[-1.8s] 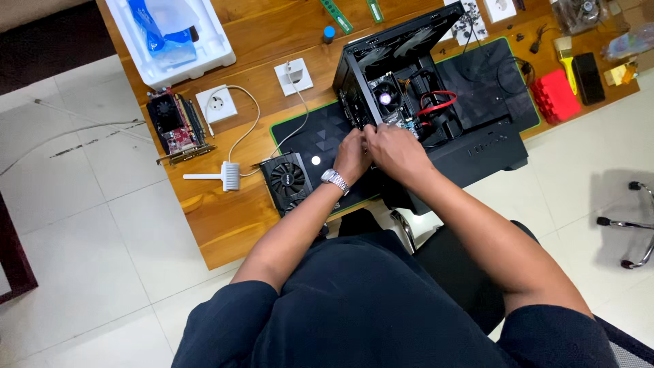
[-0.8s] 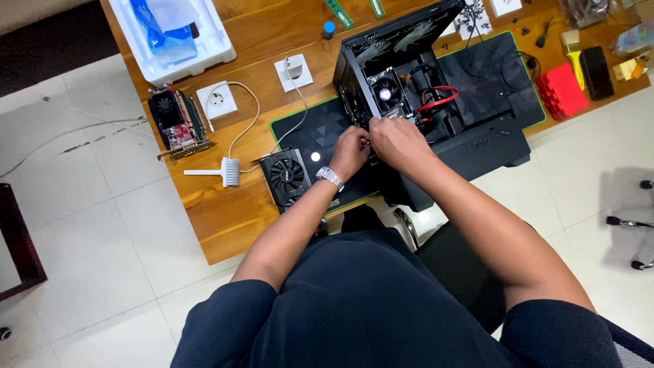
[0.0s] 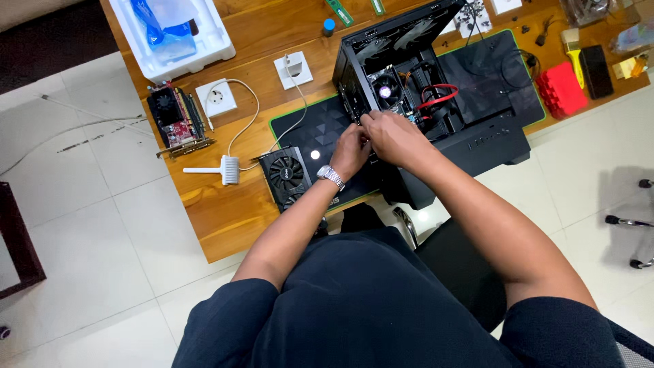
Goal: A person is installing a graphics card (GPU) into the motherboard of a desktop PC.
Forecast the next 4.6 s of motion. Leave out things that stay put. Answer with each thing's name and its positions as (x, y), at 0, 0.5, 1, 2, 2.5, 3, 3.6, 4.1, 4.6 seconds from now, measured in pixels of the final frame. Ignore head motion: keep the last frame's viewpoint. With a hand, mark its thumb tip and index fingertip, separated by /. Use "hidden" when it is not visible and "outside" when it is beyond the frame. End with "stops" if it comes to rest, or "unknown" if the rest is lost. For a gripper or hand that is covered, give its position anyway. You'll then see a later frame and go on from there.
red and black screwdriver: hidden hidden (376, 129) (332, 170) stops
left hand: (369, 143)/(369, 140) (371, 143)/(366, 140) (343, 142)/(341, 140) (269, 208)/(266, 203) (279, 204)/(274, 198) (288, 189)/(282, 178) (376, 142)/(370, 141) (373, 148)/(361, 131) (373, 148)/(364, 138)
right hand: (373, 138)/(372, 131) (375, 137)/(375, 130) (378, 136)/(383, 131) (332, 180)/(336, 178) (310, 202)/(313, 192) (319, 202)/(325, 196) (360, 218)/(364, 214) (369, 184)/(378, 169) (376, 169)/(374, 158)

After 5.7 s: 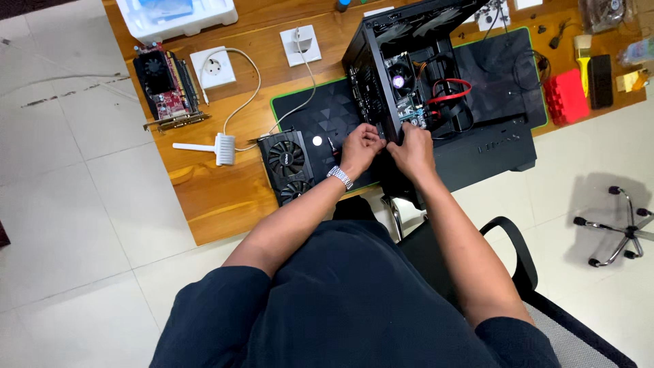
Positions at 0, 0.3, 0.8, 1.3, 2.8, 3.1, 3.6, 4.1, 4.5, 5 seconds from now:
left hand: (385, 142)/(379, 133) (386, 143)/(379, 132) (384, 142)/(379, 131) (383, 141)/(379, 130) (382, 129)/(379, 126) (383, 130)/(380, 129) (383, 136)/(380, 126) (384, 137)/(381, 128) (388, 144)/(383, 128) (388, 144)/(384, 128)

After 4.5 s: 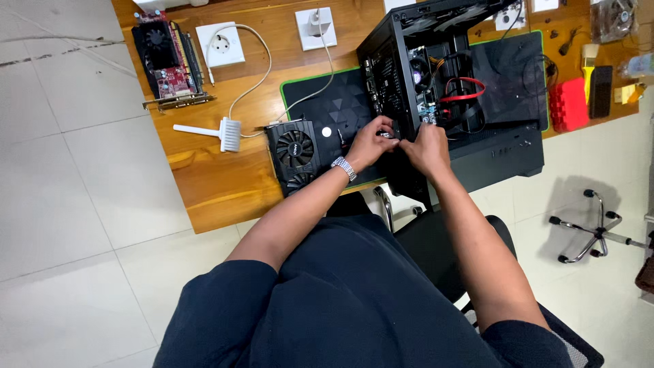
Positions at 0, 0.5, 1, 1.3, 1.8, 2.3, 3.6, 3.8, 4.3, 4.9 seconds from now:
black metal expansion slot cover: hidden hidden hidden hidden hidden hidden (388, 135) (371, 153) (365, 155) (362, 159)
left hand: (399, 142)/(395, 125) (399, 142)/(396, 125) (399, 137)/(394, 129) (396, 137)/(392, 129) (396, 134)/(393, 127) (396, 134)/(392, 125) (386, 141)/(382, 138) (367, 150)/(367, 149) (358, 149)/(354, 150) (351, 147)/(341, 149)
right hand: (404, 138)/(421, 145) (403, 141)/(417, 141) (405, 143)/(416, 140) (407, 141)/(417, 138) (407, 141)/(421, 125) (405, 141)/(418, 133) (398, 139)/(414, 134) (412, 118)/(420, 117) (454, 133)/(452, 132) (388, 185)/(397, 187)

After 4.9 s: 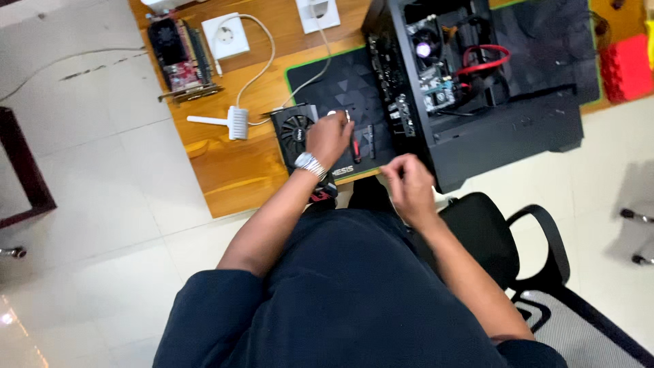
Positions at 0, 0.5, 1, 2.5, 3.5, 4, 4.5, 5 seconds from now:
black dual-fan graphics card: (300, 151) (302, 158) (299, 164) (477, 39) (498, 50) (490, 57) (488, 61) (499, 49)
left hand: (351, 129)/(342, 133) (292, 174)/(284, 163) (291, 174)/(281, 166) (394, 116)/(395, 109) (389, 126)/(390, 117) (397, 118)/(396, 108) (395, 124)/(397, 111) (395, 124)/(397, 111)
right hand: (383, 166)/(393, 168) (316, 166)/(324, 152) (303, 158)/(316, 152) (527, 35)/(498, 7) (503, 59)/(477, 44) (496, 70)/(473, 53) (490, 77)/(467, 60) (507, 65)/(482, 46)

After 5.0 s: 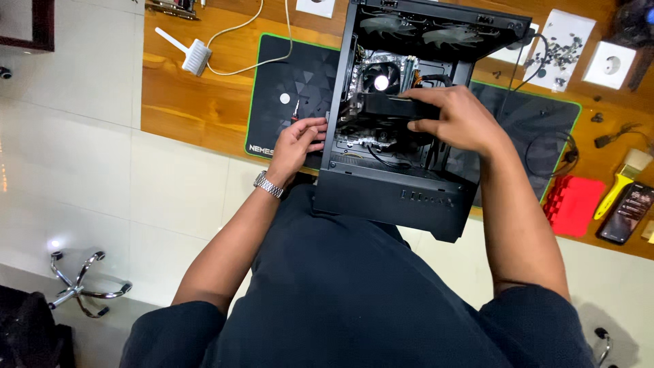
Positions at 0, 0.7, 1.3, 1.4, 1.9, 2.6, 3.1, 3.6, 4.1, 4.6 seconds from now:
black dual-fan graphics card: (417, 107) (429, 94) (434, 100) (425, 98) (392, 59) (424, 90) (433, 106) (420, 123) (414, 120) (409, 124)
red SATA cable: (428, 125) (428, 125) (428, 125) (428, 125) (434, 126) hidden hidden hidden hidden (444, 110)
left hand: (315, 128)/(325, 117) (314, 113)/(319, 100) (417, 129)/(415, 80) (410, 120)/(404, 77) (354, 81)/(321, 56) (381, 108)/(365, 76) (393, 124)/(389, 89) (387, 134)/(385, 104) (391, 132)/(388, 104) (381, 135)/(386, 112)
right hand: (411, 125)/(402, 96) (427, 110)/(422, 75) (436, 124)/(429, 78) (430, 125)/(431, 80) (443, 152)/(439, 151) (425, 122)/(418, 114) (418, 142)/(425, 149) (408, 157)/(413, 163) (404, 157)/(414, 158) (439, 161)/(441, 163)

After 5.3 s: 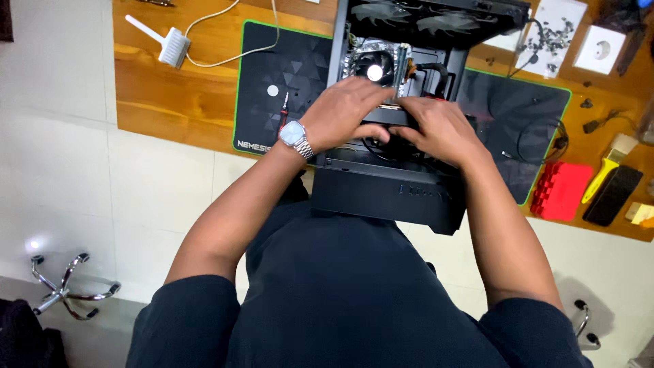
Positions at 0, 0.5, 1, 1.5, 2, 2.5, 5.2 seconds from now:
black dual-fan graphics card: (396, 118) (403, 121) (395, 122) (398, 119) (400, 115) (388, 112) (385, 103)
left hand: (388, 140)/(385, 98) (305, 117)/(308, 104) (318, 118)/(322, 108) (320, 120)/(322, 109) (353, 124)/(357, 90) (349, 118)/(354, 99) unknown

